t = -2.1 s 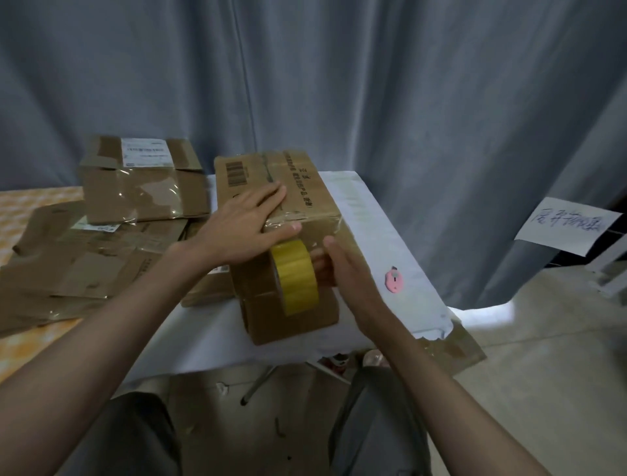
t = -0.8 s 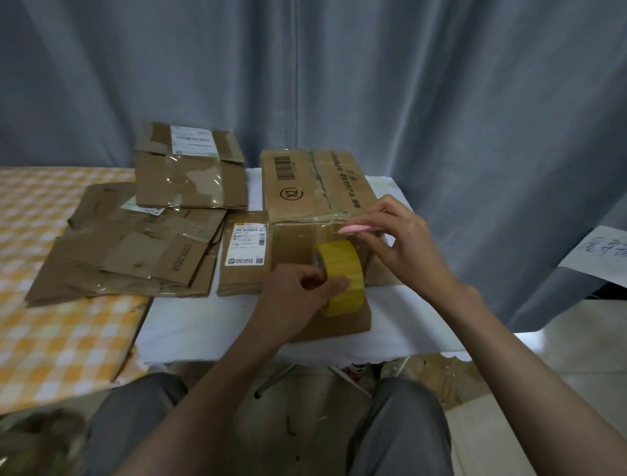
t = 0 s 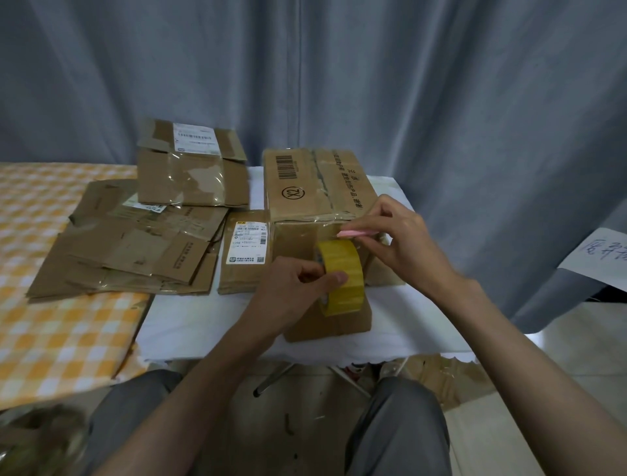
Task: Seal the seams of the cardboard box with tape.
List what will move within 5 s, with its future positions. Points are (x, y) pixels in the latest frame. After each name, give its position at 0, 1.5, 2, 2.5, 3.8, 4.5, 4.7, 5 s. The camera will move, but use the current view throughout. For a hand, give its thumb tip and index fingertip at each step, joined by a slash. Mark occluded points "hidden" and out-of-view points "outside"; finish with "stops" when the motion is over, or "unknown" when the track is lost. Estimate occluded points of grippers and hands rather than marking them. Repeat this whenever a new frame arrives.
yellow tape roll: (340, 277) (342, 272) (339, 272) (337, 272) (372, 289) (410, 295) (423, 294) (439, 297)
small pink cutter: (355, 234) (393, 309) stops
left hand: (343, 270)/(341, 282) (343, 261)/(339, 274) (344, 265)/(331, 283) (351, 262)/(325, 277) (374, 244)/(372, 234) (386, 244)/(390, 254) (403, 231)/(402, 239) (408, 252)/(401, 232)
right hand: (351, 235)/(341, 224) (362, 226)/(354, 236) (341, 230)/(337, 228) (335, 234)/(333, 231) (382, 253)/(379, 250) (396, 268)/(403, 253) (416, 265)/(421, 268) (433, 266)/(437, 265)

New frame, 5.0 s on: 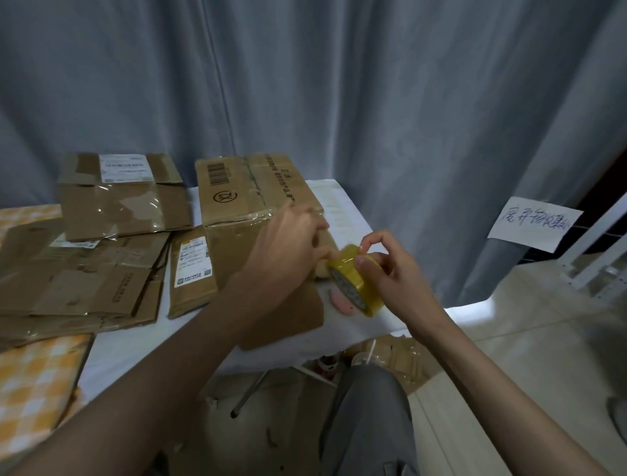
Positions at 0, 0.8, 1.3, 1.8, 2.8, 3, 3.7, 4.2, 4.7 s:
brown cardboard box: (259, 228) (258, 236) (256, 240) (262, 244) (233, 211) (221, 225) (225, 234) (224, 229) (224, 229)
yellow tape roll: (357, 281) (367, 265) (367, 265) (367, 265) (367, 265) (367, 265) (367, 265) (362, 266) (313, 235)
left hand: (335, 246)/(328, 228) (277, 235)/(275, 206) (251, 184)/(257, 173) (261, 168)/(250, 160) (199, 124)/(185, 134) (185, 148)/(159, 159) (250, 210)/(232, 173) (263, 198)/(249, 159) (304, 209)/(312, 209)
right hand: (358, 254)/(361, 253) (325, 214)/(323, 220) (264, 217)/(257, 208) (266, 218)/(281, 208) (251, 162)/(276, 197) (263, 168)/(273, 176) (317, 200)/(315, 199) (384, 283)/(379, 276) (344, 264)/(339, 247)

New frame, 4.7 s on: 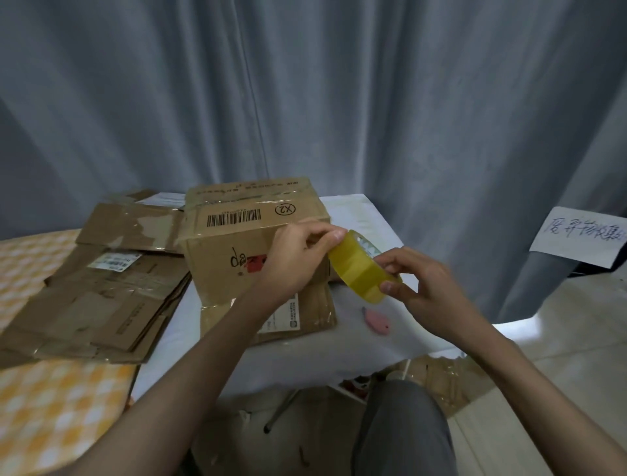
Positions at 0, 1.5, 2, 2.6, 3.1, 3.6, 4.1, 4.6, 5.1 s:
yellow tape roll: (361, 266) (362, 223) (354, 212) (348, 231) (340, 266) (333, 274) (330, 281) (325, 281) (319, 270)
small pink cutter: (376, 321) (376, 321) (376, 321) (376, 321) (376, 321) (382, 269) (343, 235) (338, 237) (358, 224)
left hand: (340, 230)/(347, 230) (297, 147)/(306, 143) (304, 161)/(306, 155) (306, 157)/(305, 153) (340, 252)/(321, 210) (340, 248)/(311, 206) (335, 264)/(332, 280) (333, 261)/(330, 280) (332, 249)/(328, 273)
right hand: (380, 284)/(375, 267) (360, 232)/(354, 239) (348, 228)/(337, 233) (341, 244)/(331, 245) (366, 266)/(354, 275) (382, 271)/(382, 279) (346, 238)/(335, 235) (337, 239)/(329, 236) (364, 230)/(354, 228)

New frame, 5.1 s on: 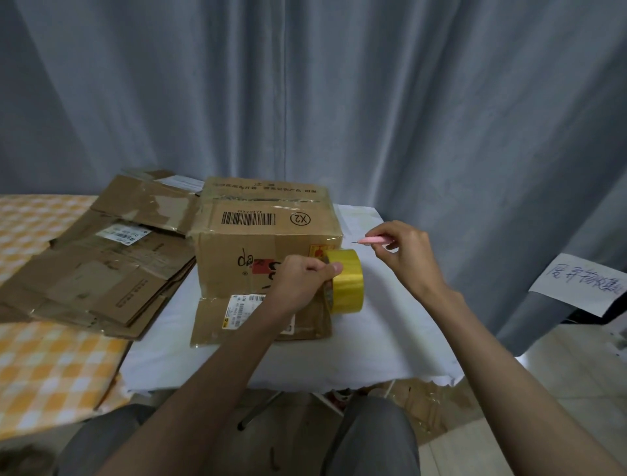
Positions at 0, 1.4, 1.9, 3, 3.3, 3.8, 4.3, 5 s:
yellow tape roll: (343, 281) (347, 288) (348, 291) (364, 290) (363, 294) (391, 303) (403, 303) (393, 298)
small pink cutter: (373, 239) (371, 315) stops
left hand: (345, 260)/(335, 282) (346, 246)/(352, 228) (344, 247)/(348, 231) (349, 228)/(351, 207) (362, 264)/(359, 258) (369, 258)/(368, 263) (371, 266)/(360, 244) (327, 244)/(328, 215)
right hand: (376, 246)/(367, 242) (335, 256)/(338, 256) (335, 253)/(341, 258) (366, 264)/(363, 263) (369, 263)/(362, 258) (373, 279)/(379, 264) (390, 283)/(393, 282) (380, 286)/(387, 286)

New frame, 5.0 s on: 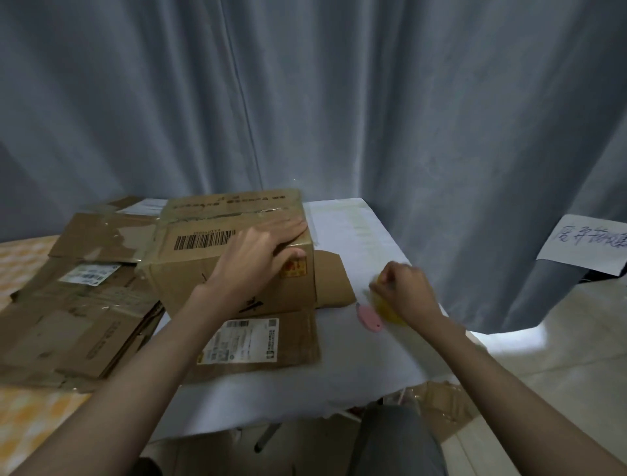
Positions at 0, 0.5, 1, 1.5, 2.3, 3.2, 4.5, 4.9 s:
brown cardboard box: (235, 267) (235, 267) (235, 267) (235, 267) (235, 267) (235, 267) (257, 233) (259, 232)
left hand: (306, 252)/(304, 219) (313, 263)/(297, 249) (313, 261)/(302, 245) (315, 258)/(313, 259) (316, 266)/(297, 243) (319, 273)/(301, 238) (193, 207)/(188, 212) (196, 180)/(181, 179)
right hand: (376, 284)/(384, 284) (302, 198)/(292, 197) (306, 200)/(297, 202) (305, 206)/(300, 205) (320, 243)/(299, 225) (315, 228)/(309, 220) (310, 180)/(332, 182) (278, 208)/(296, 210)

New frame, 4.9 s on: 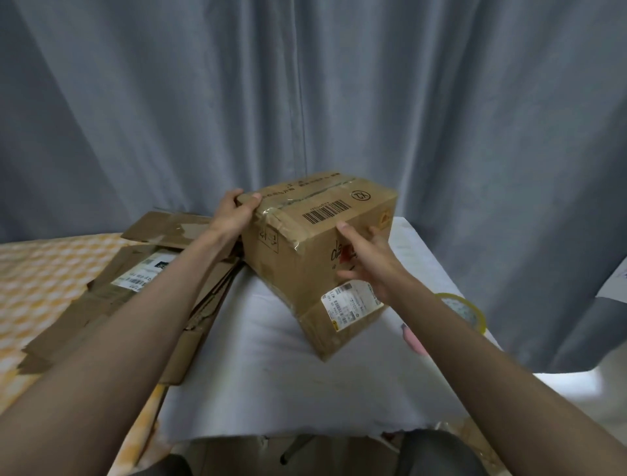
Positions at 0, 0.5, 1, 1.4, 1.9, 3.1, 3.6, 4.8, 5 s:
brown cardboard box: (318, 245) (312, 236) (323, 267) (309, 277) (291, 297) stops
yellow tape roll: (458, 317) (458, 317) (458, 317) (458, 317) (458, 317) (437, 304) (413, 337) (415, 369) (404, 359)
left hand: (261, 192)/(245, 190) (272, 192)/(256, 182) (273, 234)/(268, 232) (260, 256)/(265, 228) (286, 282)/(296, 259) (344, 279)/(344, 244) (386, 294)/(396, 289) (316, 292)/(310, 269) (299, 291)/(294, 270)
right hand: (338, 224)/(350, 226) (361, 203)/(364, 209) (376, 234)/(360, 237) (363, 249)/(347, 246) (350, 260)/(338, 255) (436, 326)/(435, 304) (416, 342)/(409, 321) (413, 298)/(405, 321) (404, 294)/(396, 322)

